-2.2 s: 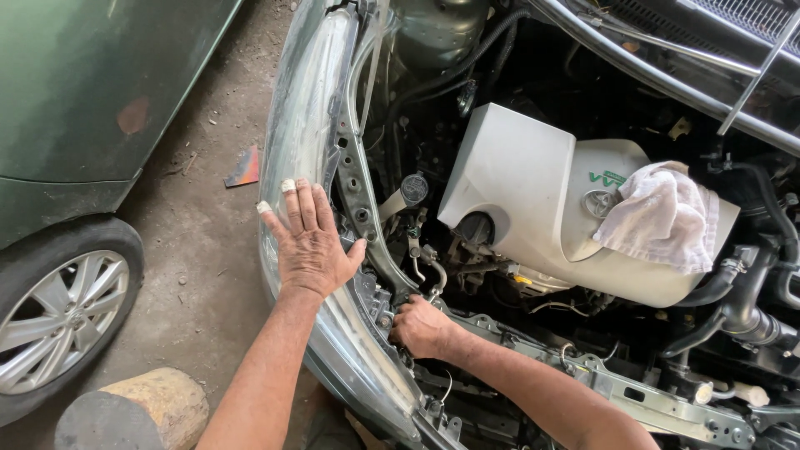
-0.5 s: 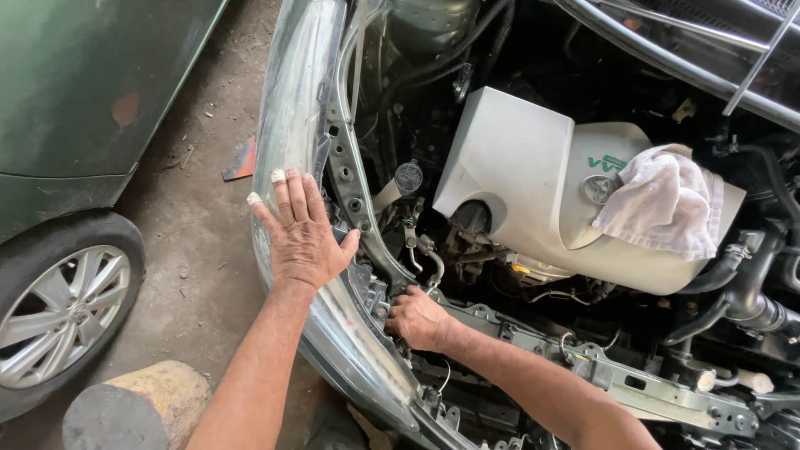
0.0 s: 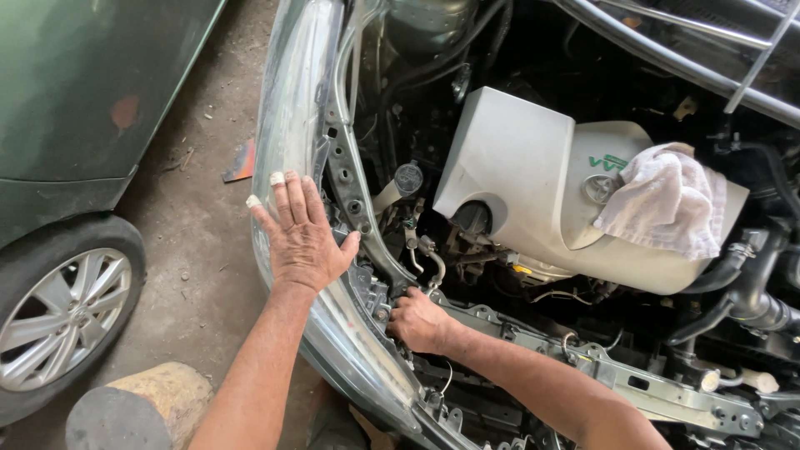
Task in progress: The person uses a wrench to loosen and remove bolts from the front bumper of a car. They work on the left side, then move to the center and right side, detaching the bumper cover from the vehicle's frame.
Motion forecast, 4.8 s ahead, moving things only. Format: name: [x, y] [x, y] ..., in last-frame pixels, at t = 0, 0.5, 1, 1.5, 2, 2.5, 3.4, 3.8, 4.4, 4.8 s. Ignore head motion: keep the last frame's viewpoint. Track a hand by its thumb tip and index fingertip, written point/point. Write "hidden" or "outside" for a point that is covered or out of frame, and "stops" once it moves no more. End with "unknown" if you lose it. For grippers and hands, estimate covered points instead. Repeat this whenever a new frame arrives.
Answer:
small metal wrench: [389, 310] [389, 312] [390, 305] [444, 335] [429, 346] [403, 328] [395, 319] [404, 329] [413, 336] [417, 340]
right hand: [399, 333]/[400, 332] [404, 334]/[403, 332] [403, 332]/[400, 329] [449, 343]/[451, 337] [444, 357]/[439, 347] [422, 345]/[420, 336] [409, 342]/[406, 331] [415, 344]/[419, 332] [425, 350]/[432, 342] [427, 351]/[435, 351]

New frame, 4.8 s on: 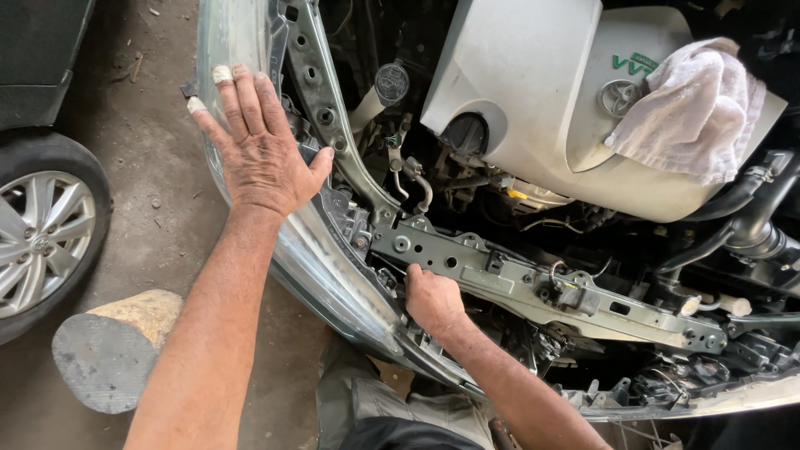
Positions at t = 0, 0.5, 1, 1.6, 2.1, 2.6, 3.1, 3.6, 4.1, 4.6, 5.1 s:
small metal wrench: [399, 269] [399, 271] [374, 258] [393, 267] [404, 280] [380, 262] [390, 266] [403, 278] [381, 263] [373, 256] hidden
right hand: [409, 280]/[417, 280] [411, 287]/[419, 285] [383, 270]/[393, 266] [404, 280]/[415, 282] [417, 291]/[427, 296] [390, 272]/[404, 275] [402, 280]/[415, 282] [414, 293]/[426, 296] [392, 273]/[405, 274] [382, 275]/[389, 269] [376, 272]/[377, 268]

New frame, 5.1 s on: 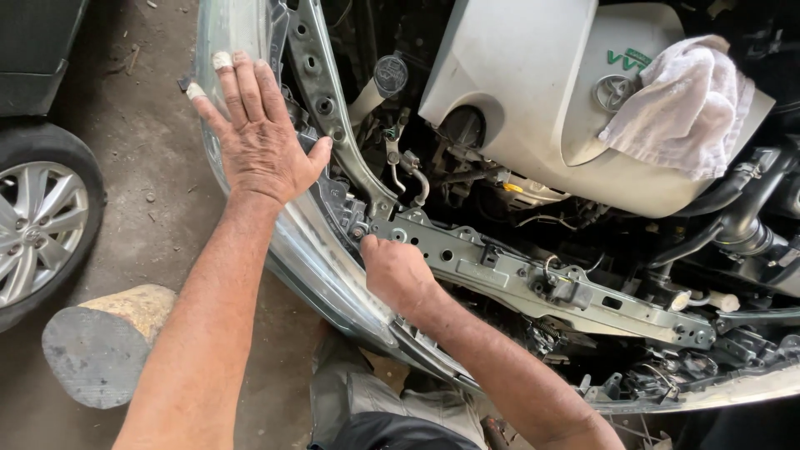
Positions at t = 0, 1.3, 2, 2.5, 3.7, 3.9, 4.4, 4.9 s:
small metal wrench: hidden [399, 263] [383, 253] hidden [393, 258] [395, 260] [400, 263] [404, 266]
right hand: [374, 261]/[375, 257] [414, 279]/[421, 279] [395, 264]/[403, 266] [381, 266]/[377, 258] [408, 274]/[416, 279] [404, 280]/[406, 283] [396, 270]/[397, 273] [418, 283]/[424, 288]

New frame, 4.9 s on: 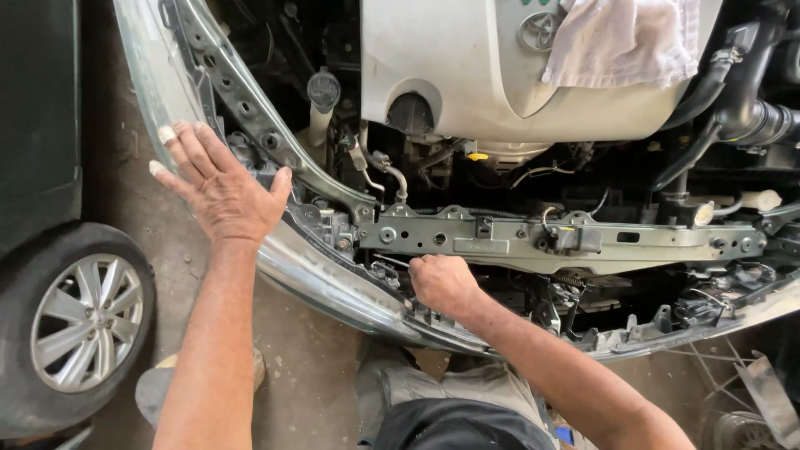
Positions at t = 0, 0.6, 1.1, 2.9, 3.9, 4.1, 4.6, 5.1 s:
small metal wrench: [396, 261] [369, 255] [372, 256] hidden hidden [491, 258] [412, 236] [382, 229]
right hand: [413, 273]/[422, 276] [387, 269]/[390, 268] [383, 268]/[390, 264] unknown

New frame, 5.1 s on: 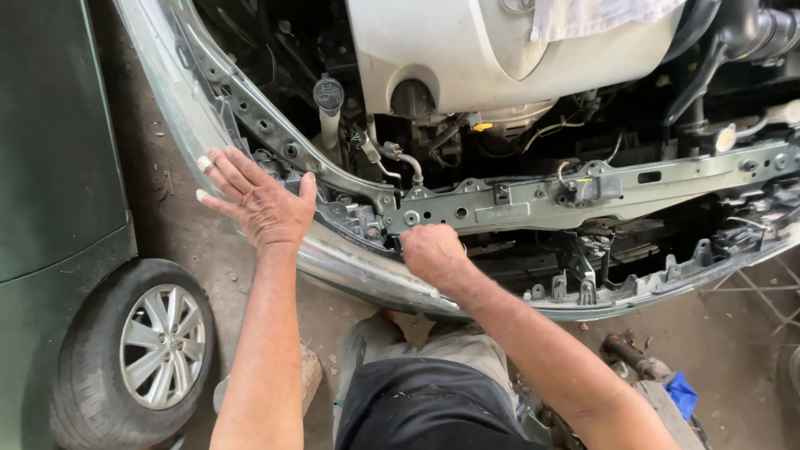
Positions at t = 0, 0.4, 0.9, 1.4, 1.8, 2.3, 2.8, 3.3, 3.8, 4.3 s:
small metal wrench: [395, 236] [401, 237] [408, 238] [395, 239] [398, 238] [412, 239] [415, 237] [416, 240] [394, 241] [401, 240]
right hand: [412, 247]/[414, 250] [394, 247]/[393, 247] [419, 241]/[418, 235] [399, 245]/[403, 237] [404, 243]/[406, 233] [426, 238]/[433, 243] [432, 240]/[442, 245] [430, 243]/[441, 250] [398, 246]/[412, 257] [411, 241]/[423, 254]

